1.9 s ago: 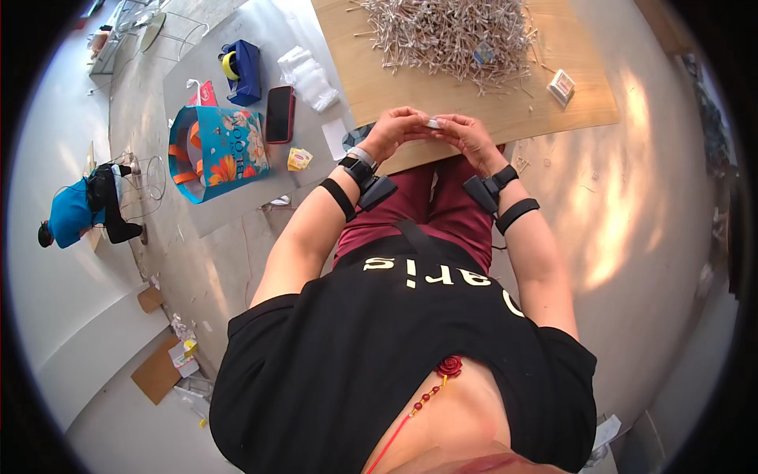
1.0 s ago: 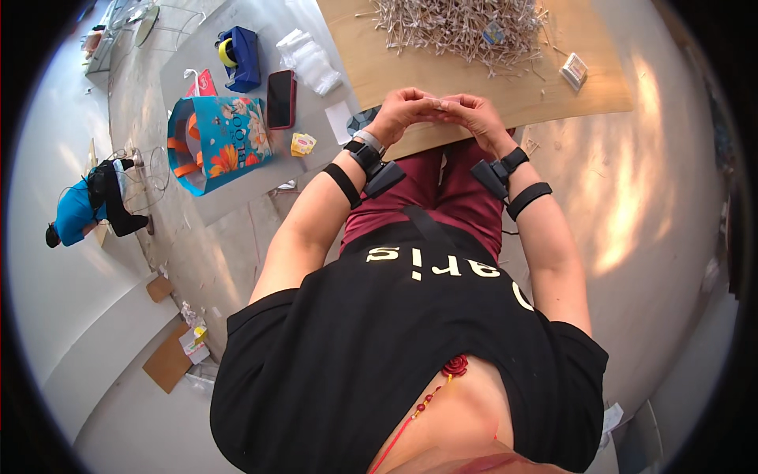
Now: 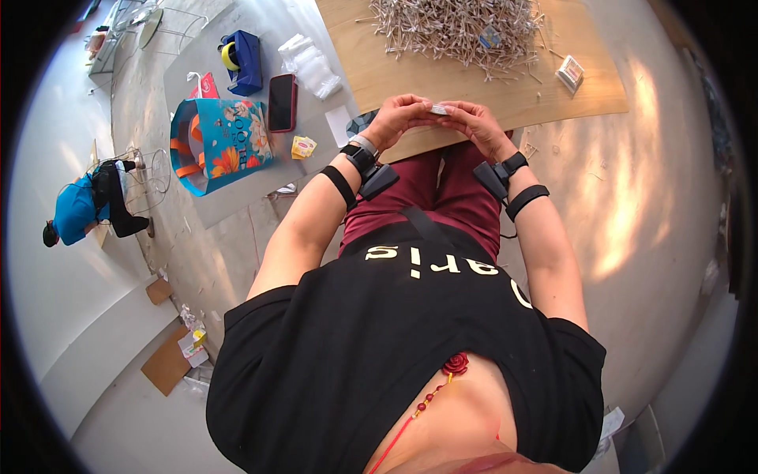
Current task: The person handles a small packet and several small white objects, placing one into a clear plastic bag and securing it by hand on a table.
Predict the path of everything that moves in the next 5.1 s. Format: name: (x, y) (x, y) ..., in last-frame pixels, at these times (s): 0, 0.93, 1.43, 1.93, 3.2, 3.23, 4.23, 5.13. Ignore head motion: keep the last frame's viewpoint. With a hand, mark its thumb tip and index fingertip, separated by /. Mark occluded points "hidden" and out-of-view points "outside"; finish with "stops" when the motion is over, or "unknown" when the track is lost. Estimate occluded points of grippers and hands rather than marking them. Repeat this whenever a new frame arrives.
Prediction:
small packet of cotton swabs: (438, 110) (430, 136) (432, 135) (429, 135) (428, 137) (427, 140) (430, 142) (437, 127)
left hand: (426, 104)/(430, 105) (421, 108)/(426, 109) (422, 106)/(425, 103) (423, 103)/(426, 100) (428, 104)/(429, 105) (427, 104)/(429, 105) (427, 120)/(432, 131) (433, 118)/(432, 113)
right hand: (449, 109)/(439, 106) (452, 117)/(442, 115) (458, 113)/(449, 109) (451, 110)/(444, 107) (446, 108)/(442, 110) (446, 109)/(442, 112) (439, 126)/(436, 132) (448, 121)/(447, 115)

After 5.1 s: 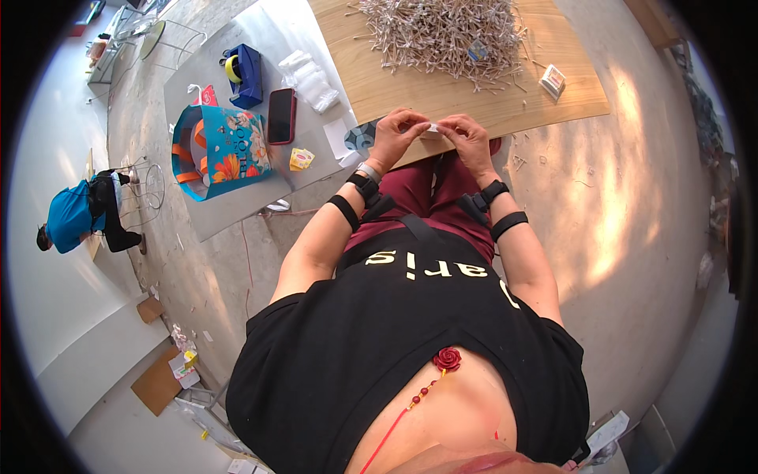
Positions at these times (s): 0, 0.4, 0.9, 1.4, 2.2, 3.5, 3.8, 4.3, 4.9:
small packet of cotton swabs: (432, 130) (433, 130) (435, 131) (446, 124) (535, 70) (543, 69) stops
left hand: (427, 127)/(426, 121) (428, 127)/(424, 123) (433, 126)/(430, 121) (428, 123)/(420, 123) (372, 152)/(367, 154) (351, 157)/(349, 161) (345, 158)/(343, 162) (326, 165)/(321, 167) (326, 126)/(316, 117)
right hand: (441, 129)/(440, 123) (441, 128)/(441, 125) (442, 128)/(444, 127) (464, 119)/(464, 118) (544, 84)/(538, 79) (453, 116)/(450, 117) stops

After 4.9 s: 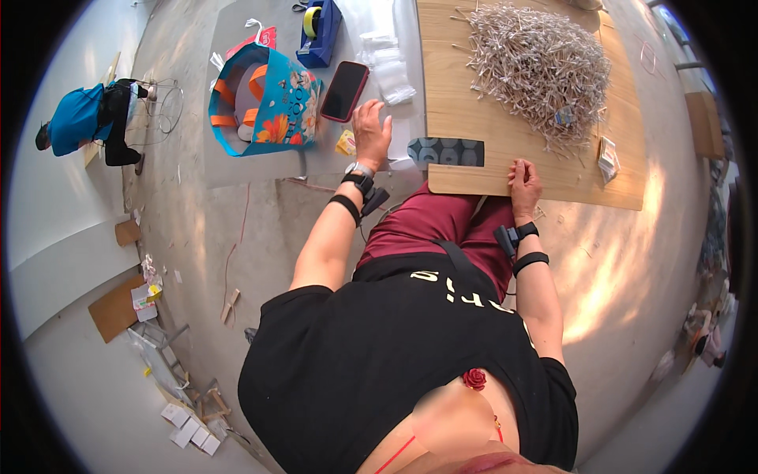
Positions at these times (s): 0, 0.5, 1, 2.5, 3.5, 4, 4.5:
clear plastic bag: (399, 94) (399, 93) (399, 100) (439, 133) (476, 154) (472, 155) (472, 148)
left hand: (389, 120)/(384, 107) (400, 102)/(391, 84) (394, 99)/(391, 97) (433, 133)/(433, 128) (471, 164)/(467, 160) (467, 153)/(458, 150) (458, 152)/(454, 146)
right hand: (519, 161)/(515, 161) (517, 161)/(513, 161) (516, 161)/(513, 160) (491, 154)/(489, 150) (480, 163)/(479, 161) (477, 160)/(478, 159) (471, 154)/(477, 150)

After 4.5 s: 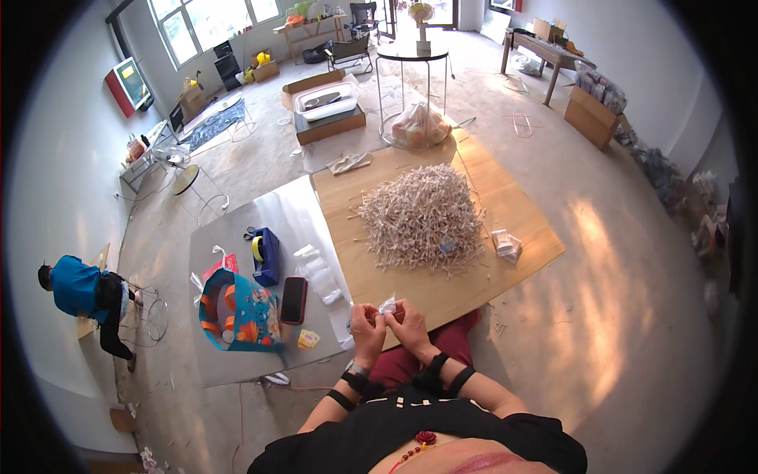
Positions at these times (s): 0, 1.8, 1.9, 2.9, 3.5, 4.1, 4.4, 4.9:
clear plastic bag: (387, 307) (321, 293) (318, 296) (332, 322) (342, 320) (352, 318) (354, 318) (366, 314)
left hand: (378, 314)/(372, 311) (340, 309)/(334, 312) (339, 310)/(332, 313) (348, 335)/(345, 337) (359, 334)/(355, 336) (373, 328)/(369, 330) (379, 327)/(374, 328) (373, 334)/(362, 309)
right hand: (389, 311)/(394, 307) (352, 302)/(355, 297) (350, 303)/(353, 298) (351, 316)/(350, 316) (359, 313)/(357, 313) (368, 309)/(367, 307) (372, 308)/(371, 307) (396, 302)/(394, 300)

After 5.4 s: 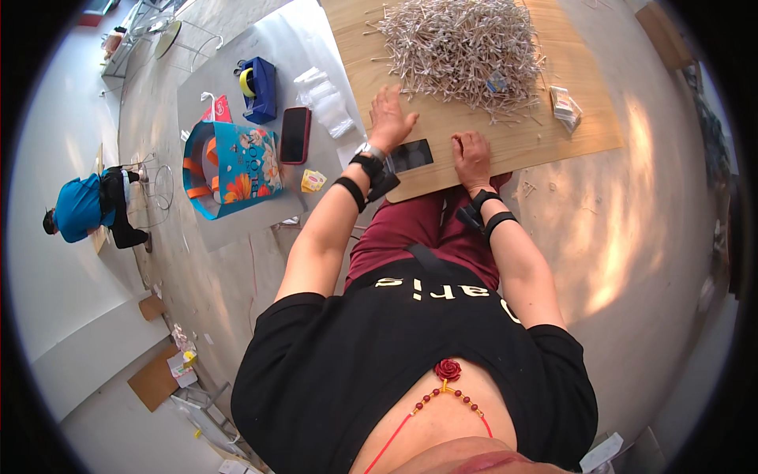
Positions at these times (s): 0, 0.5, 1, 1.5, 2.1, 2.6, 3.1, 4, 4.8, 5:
handful of cotton swabs: hidden (426, 74) (473, 126) (470, 126) (465, 130) stops
left hand: (416, 116)/(396, 86) (433, 91)/(429, 86) (459, 127)/(463, 116) (461, 135)/(457, 129) (427, 126)/(424, 123) (438, 162)/(435, 158) (438, 155)/(437, 149) (444, 138)/(447, 133) (427, 133)/(426, 132) (431, 139)/(429, 137)
right hand: (455, 141)/(456, 137) (454, 141)/(456, 138) (487, 137)/(492, 128) (470, 133)/(477, 127) (485, 133)/(487, 132) (463, 158)/(465, 154) (464, 149)/(469, 147) (477, 143)/(481, 142) (483, 140)/(486, 138) (463, 138)/(465, 137)

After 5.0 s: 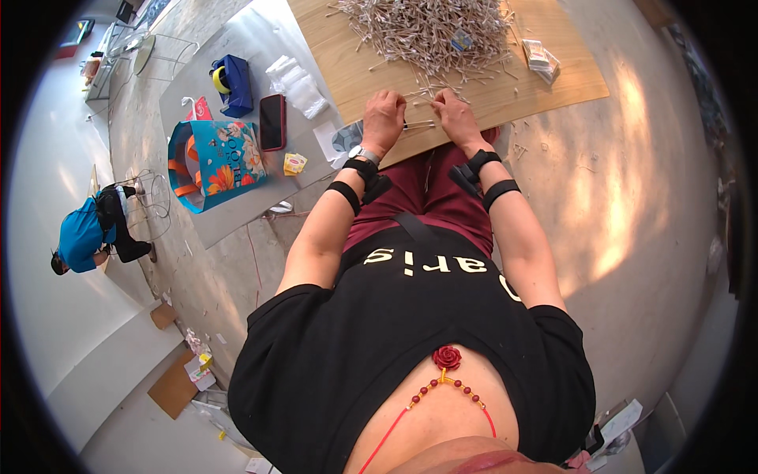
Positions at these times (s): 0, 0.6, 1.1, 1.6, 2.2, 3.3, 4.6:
handful of cotton swabs: (436, 89) (426, 122) stops
left hand: (404, 105)/(402, 104) (413, 122)/(411, 119) (407, 93)/(404, 88) (392, 99)/(388, 96) (413, 114)/(411, 111) (414, 86)/(414, 81) (418, 109)/(414, 108)

